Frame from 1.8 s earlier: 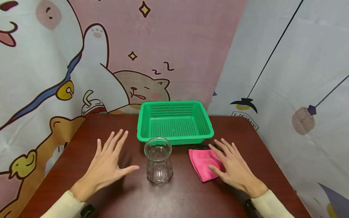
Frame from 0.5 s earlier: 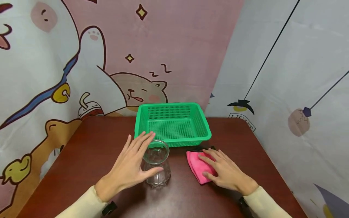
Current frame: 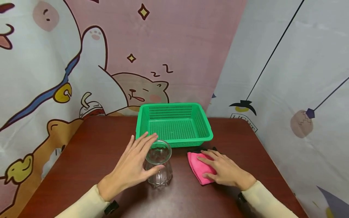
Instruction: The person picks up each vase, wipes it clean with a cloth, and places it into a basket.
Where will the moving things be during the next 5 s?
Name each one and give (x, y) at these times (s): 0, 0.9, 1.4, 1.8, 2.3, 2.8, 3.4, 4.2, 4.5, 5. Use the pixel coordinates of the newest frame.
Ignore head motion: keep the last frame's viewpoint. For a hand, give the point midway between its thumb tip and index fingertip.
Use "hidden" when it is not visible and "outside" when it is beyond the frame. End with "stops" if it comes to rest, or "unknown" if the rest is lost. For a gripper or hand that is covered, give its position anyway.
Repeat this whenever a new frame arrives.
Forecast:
pink cloth: (201, 167) (199, 167) (200, 168) (200, 168) (199, 167) (199, 166) (198, 166) (192, 164) (185, 162) (179, 161)
right hand: (205, 167) (202, 167) (203, 169) (204, 169) (202, 168) (203, 167) (203, 166) (197, 162) (191, 159) (181, 156)

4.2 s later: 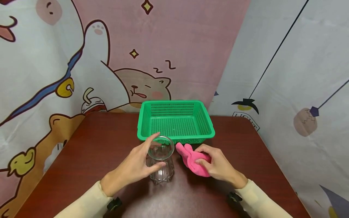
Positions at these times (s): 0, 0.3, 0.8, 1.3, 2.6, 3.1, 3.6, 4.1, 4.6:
pink cloth: (194, 160) (187, 158) (180, 157) (176, 159) (177, 166) stops
right hand: (199, 160) (193, 156) (183, 153) (178, 153) (177, 164) (180, 169) (178, 168) stops

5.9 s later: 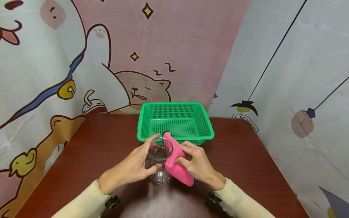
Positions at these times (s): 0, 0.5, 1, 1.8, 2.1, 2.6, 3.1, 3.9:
pink cloth: (176, 160) (175, 160) (175, 161) (176, 166) (176, 168) (177, 169) (177, 169) (176, 164)
right hand: (177, 156) (178, 150) (176, 154) (177, 163) (178, 166) (180, 170) (179, 169) (177, 160)

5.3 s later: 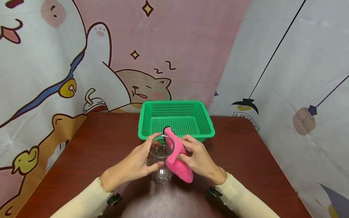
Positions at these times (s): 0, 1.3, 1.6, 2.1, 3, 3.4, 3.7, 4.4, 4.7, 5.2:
pink cloth: (176, 156) (175, 161) (175, 164) (177, 168) (177, 168) (176, 165) (175, 162) (176, 158) stops
right hand: (179, 150) (176, 159) (177, 163) (180, 166) (180, 166) (178, 161) (177, 159) (177, 152) (177, 149) (175, 153)

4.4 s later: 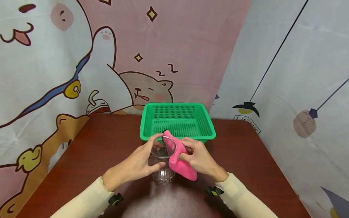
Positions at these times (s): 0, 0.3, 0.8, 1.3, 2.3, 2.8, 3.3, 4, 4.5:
pink cloth: (177, 157) (178, 156) (177, 156) (176, 161) (179, 168) (179, 169) (179, 169) (179, 165) (177, 161)
right hand: (178, 152) (179, 149) (177, 153) (177, 160) (182, 169) (182, 170) (183, 169) (179, 163) (177, 158)

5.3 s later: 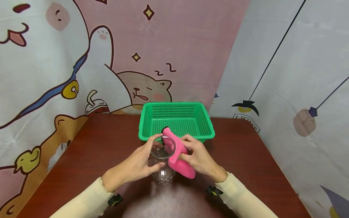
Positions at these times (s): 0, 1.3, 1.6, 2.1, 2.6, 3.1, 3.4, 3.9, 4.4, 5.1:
pink cloth: (177, 155) (175, 160) (175, 162) (177, 166) (178, 168) (178, 169) (178, 168) (178, 168) (178, 165) (178, 159)
right hand: (178, 151) (175, 160) (177, 161) (180, 165) (182, 169) (182, 168) (183, 169) (182, 168) (180, 163) (179, 155)

